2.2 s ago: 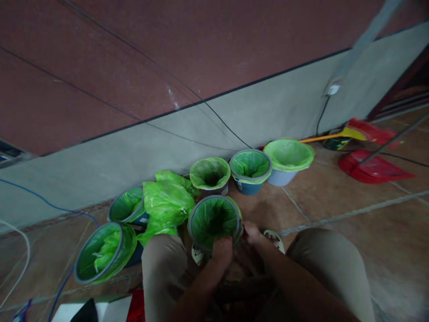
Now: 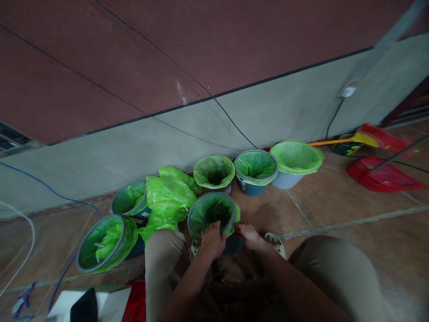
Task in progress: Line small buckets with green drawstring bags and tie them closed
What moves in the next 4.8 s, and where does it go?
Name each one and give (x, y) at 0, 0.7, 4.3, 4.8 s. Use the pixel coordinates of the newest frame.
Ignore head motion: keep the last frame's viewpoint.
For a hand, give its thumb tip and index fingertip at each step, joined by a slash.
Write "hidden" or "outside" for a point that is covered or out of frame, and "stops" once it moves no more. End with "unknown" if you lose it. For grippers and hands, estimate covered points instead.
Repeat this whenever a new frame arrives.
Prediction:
grey-rimmed bucket with green liner: (213, 221) (213, 221) (255, 269) (259, 263)
left hand: (222, 236)/(220, 223) (220, 239)/(223, 234) (209, 276)/(214, 271) (213, 268)/(219, 266)
right hand: (232, 226)/(233, 224) (235, 225)/(236, 224) (223, 220)/(223, 211) unknown

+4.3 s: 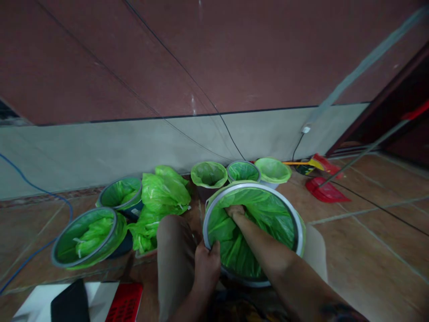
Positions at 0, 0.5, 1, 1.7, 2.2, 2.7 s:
grey-rimmed bucket with green liner: (253, 233) (254, 232) (250, 229) (244, 224) (245, 224) (247, 227)

